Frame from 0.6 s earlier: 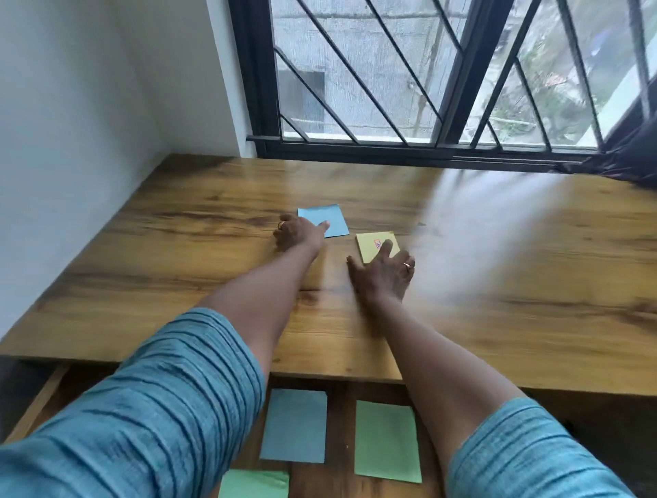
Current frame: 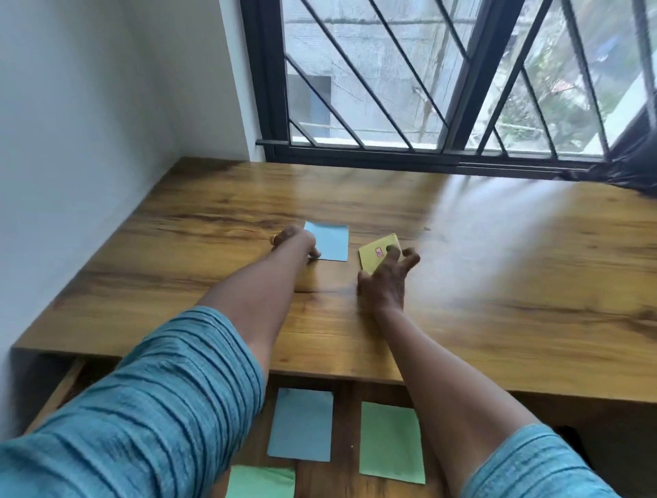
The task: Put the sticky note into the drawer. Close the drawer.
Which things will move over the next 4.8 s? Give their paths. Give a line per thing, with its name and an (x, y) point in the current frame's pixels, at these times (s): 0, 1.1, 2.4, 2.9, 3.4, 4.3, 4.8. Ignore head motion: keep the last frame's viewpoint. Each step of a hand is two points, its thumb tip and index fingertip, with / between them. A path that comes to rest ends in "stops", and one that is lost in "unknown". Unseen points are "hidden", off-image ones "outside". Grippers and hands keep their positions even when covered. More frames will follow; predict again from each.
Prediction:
light blue sticky note: (327, 241) (270, 300) (145, 478) (146, 476) (122, 484) stops
yellow sticky note pad: (380, 254) (306, 307) (215, 426) (218, 416) (211, 429) stops
wooden desk drawer: (344, 457) (344, 457) (344, 457) (344, 457) (344, 457) outside outside
left hand: (319, 252)/(291, 245) (249, 305)/(231, 300) (102, 483)/(110, 460) (148, 480)/(113, 443) outside/(104, 477) outside outside
right hand: (362, 271)/(388, 249) (316, 321)/(327, 302) (231, 435)/(251, 412) (244, 426)/(246, 423) (240, 479)/(257, 463) outside outside

